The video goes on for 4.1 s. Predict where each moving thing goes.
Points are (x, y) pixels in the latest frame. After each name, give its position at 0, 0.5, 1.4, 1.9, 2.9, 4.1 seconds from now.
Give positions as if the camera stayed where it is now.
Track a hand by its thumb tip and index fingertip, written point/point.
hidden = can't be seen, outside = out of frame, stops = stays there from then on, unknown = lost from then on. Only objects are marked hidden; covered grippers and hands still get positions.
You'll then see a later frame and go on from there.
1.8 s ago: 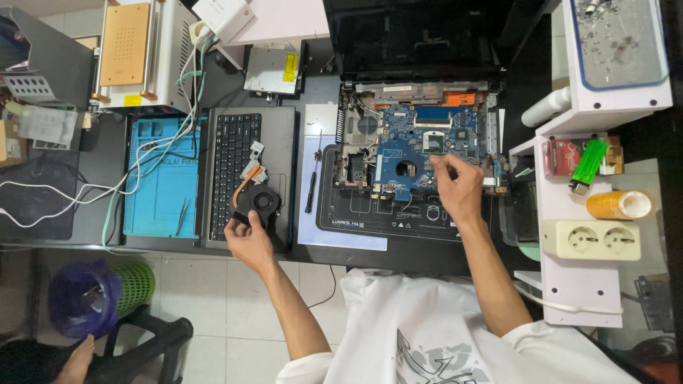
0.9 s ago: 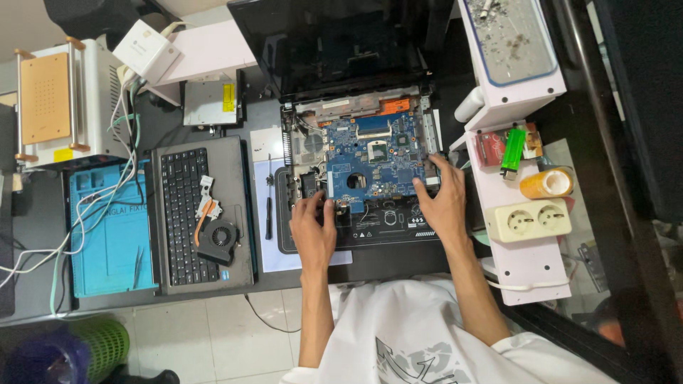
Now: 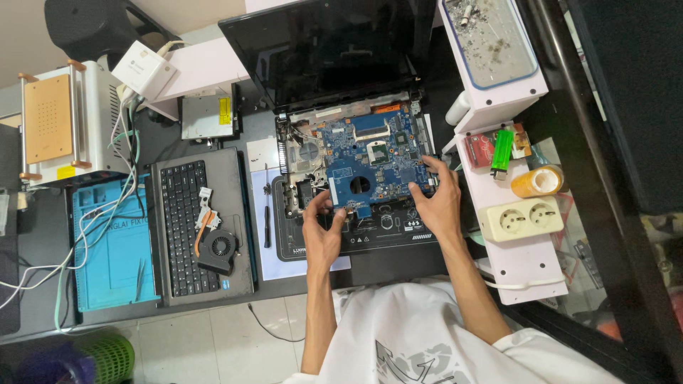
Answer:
blue motherboard: (375, 161) (367, 163) (274, 178) (198, 220) (204, 211) (204, 211)
left hand: (343, 212)/(328, 192) (336, 214)/(323, 195) (276, 242)/(259, 233) (244, 257)/(231, 263) (275, 230)/(276, 232) (324, 195)/(321, 189)
right hand: (412, 186)/(426, 157) (412, 185)/(426, 157) (325, 174)/(324, 148) (221, 174)/(201, 174) (339, 152)/(346, 156) (332, 173)/(329, 165)

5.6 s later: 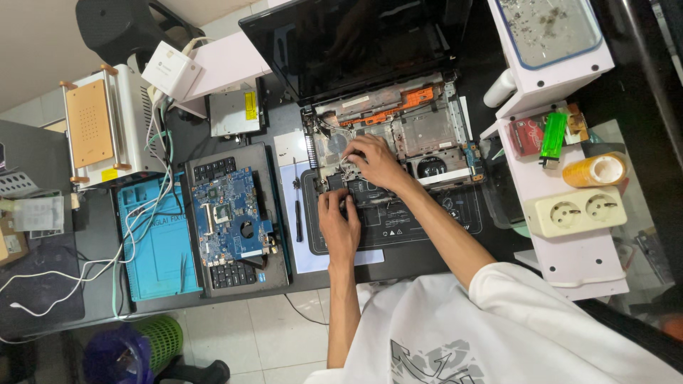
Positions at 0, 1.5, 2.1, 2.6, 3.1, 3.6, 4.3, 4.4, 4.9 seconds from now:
thin white antenna wire: (348, 158) (359, 149) (377, 136) (368, 146) (355, 160) (350, 142) (349, 111) (346, 112) (345, 101)
right hand: (350, 159)/(348, 157) (356, 147)/(367, 148) (388, 119)/(385, 134) (394, 116)/(389, 145) (360, 144)/(360, 160) (347, 149)/(357, 148) (345, 111)/(345, 116) (338, 105)/(342, 112) (333, 96)/(332, 105)

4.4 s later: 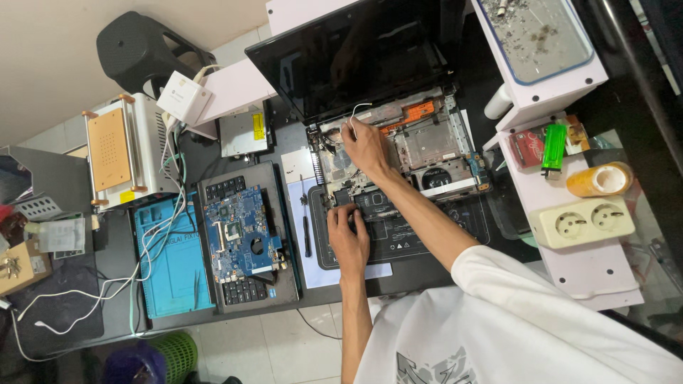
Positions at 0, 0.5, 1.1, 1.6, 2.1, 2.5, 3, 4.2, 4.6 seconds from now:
thin white antenna wire: (351, 128) (351, 116) (361, 140) (358, 158) (360, 194) (487, 163) stops
thin black antenna wire: hidden hidden hidden hidden hidden hidden hidden (404, 147) (391, 156)
left hand: (356, 212)/(354, 207) (356, 211)/(353, 206) (356, 212)/(355, 206) (356, 212)/(355, 206) (361, 211)/(358, 199) (349, 222)/(356, 205) (366, 209)/(364, 200) (407, 171)/(406, 169) (390, 154)/(391, 157)
right hand: (344, 122)/(348, 128) (338, 113)/(337, 122) (341, 145)/(338, 151) (352, 161)/(347, 158) (372, 255)/(360, 236) (416, 184)/(412, 167) (405, 190)/(410, 170) (410, 178)/(416, 164) (407, 177)/(414, 164)

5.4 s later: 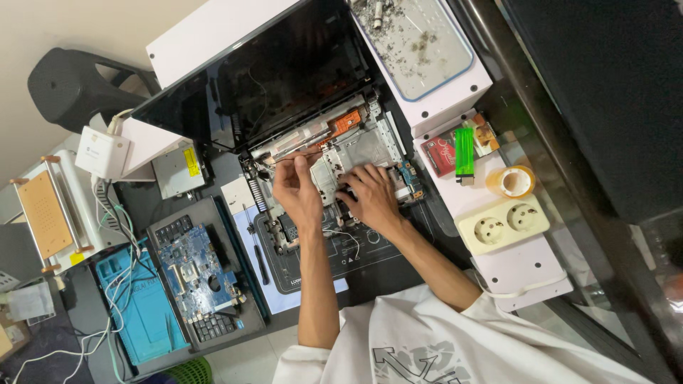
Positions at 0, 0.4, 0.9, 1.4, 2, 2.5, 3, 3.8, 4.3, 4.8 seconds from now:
thin black antenna wire: (299, 156) (335, 148) (362, 153) (402, 173) (362, 140) (356, 139) (365, 133) hidden hidden hidden
left hand: (300, 156)/(308, 156) (332, 150)/(337, 146) (362, 152)/(369, 152) (408, 174)/(413, 174) (359, 149)/(352, 146) (355, 144)/(351, 144) (371, 138)/(364, 137) (363, 130)/(363, 126) (373, 129)/(371, 125) (366, 132)/(372, 120)
right hand: (340, 194)/(343, 182) (342, 196)/(344, 180) (341, 197)/(344, 186) (338, 198)/(344, 181) (343, 197)/(351, 162) (347, 200)/(350, 176) (347, 201)/(350, 180) stops

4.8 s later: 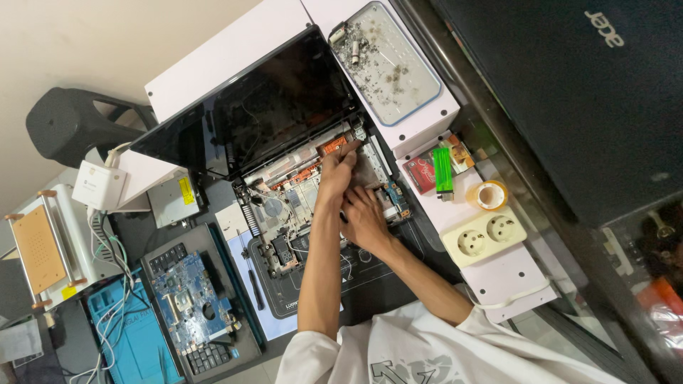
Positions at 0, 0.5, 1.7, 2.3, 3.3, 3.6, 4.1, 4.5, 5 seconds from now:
thin black antenna wire: hidden hidden (304, 207) (329, 198) stops
left hand: (354, 152)/(360, 140) (355, 161)/(359, 139) (337, 170)/(350, 158) (275, 257)/(280, 249) (282, 255)/(284, 249) (282, 256)/(279, 245) (283, 254)/(275, 241) (283, 253)/(274, 239) (279, 250)/(269, 238)
right hand: (338, 218)/(341, 200) (336, 216)/(338, 194) (335, 216)/(338, 197) (331, 211)/(332, 201) (335, 211)/(333, 202) (347, 194)/(342, 187) (341, 161)/(343, 140) (347, 110)/(358, 91) (351, 98)/(359, 94)

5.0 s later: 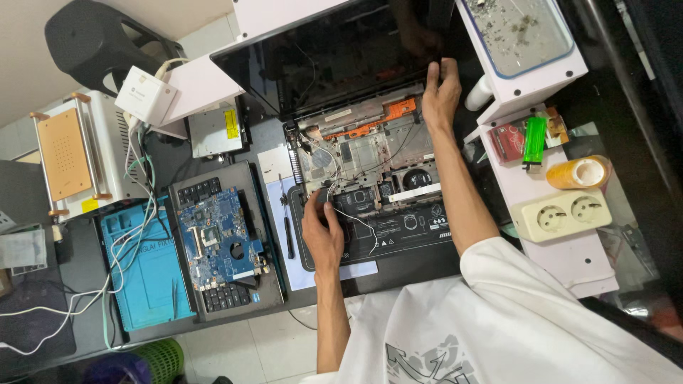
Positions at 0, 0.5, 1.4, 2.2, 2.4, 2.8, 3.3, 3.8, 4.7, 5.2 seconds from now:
small black screwdriver: (288, 228) (288, 228) (287, 213) (314, 160) (373, 111) (412, 75) (424, 73) (429, 74) (430, 72) (428, 68)
left hand: (329, 206)/(319, 192) (330, 207)/(321, 194) (286, 223)/(278, 221) (320, 164)/(317, 160) (369, 117)/(364, 112) (399, 85)/(399, 84) (399, 74)/(411, 72) (408, 73)/(415, 73) (418, 62)/(424, 55) (419, 62)/(428, 48)
right hand: (433, 61)/(439, 60) (434, 57)/(437, 66) (427, 78)/(437, 66) (417, 134)/(429, 108) stops

